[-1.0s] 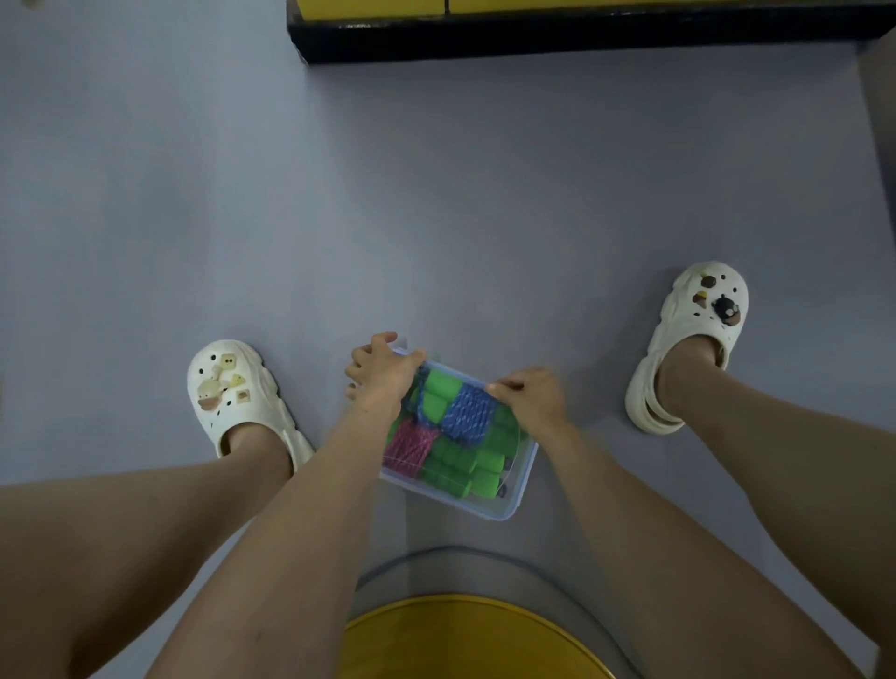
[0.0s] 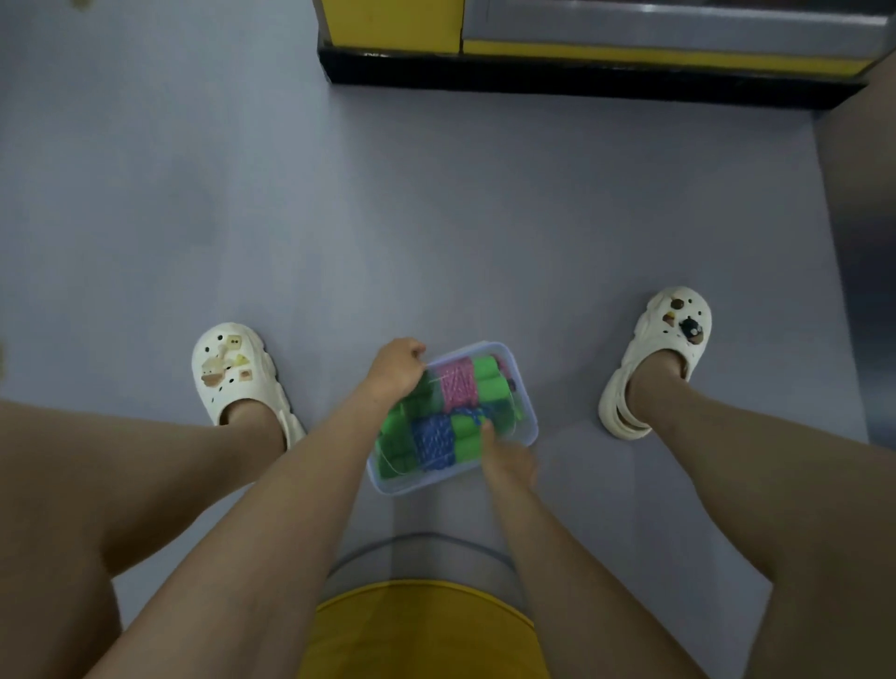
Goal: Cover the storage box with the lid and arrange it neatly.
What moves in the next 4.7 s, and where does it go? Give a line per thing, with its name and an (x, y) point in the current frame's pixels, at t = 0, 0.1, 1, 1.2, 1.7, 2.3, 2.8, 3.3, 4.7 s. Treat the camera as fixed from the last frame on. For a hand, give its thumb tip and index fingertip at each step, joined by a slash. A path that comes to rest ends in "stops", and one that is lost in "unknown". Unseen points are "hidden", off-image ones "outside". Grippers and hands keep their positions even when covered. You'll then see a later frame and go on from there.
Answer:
clear lidded storage box of jump ropes: (451, 417) (446, 419) (435, 449) (434, 450) (432, 452) (460, 412) (453, 369) (446, 353) (403, 175)
left hand: (421, 365)/(426, 361) (401, 371)/(392, 358) (393, 381)/(381, 374) (386, 382)/(374, 377) (389, 364)/(372, 366) (395, 363)/(368, 364) (407, 383)/(408, 385) (404, 392)/(417, 411) (376, 237)/(380, 236)
right hand: (489, 423)/(501, 453) (503, 400)/(553, 410) (486, 393)/(487, 401) (486, 388)/(485, 396) (437, 399)/(443, 395) (508, 381)/(505, 390) (500, 385)/(497, 381) (475, 399)/(464, 418) (430, 210)/(417, 216)

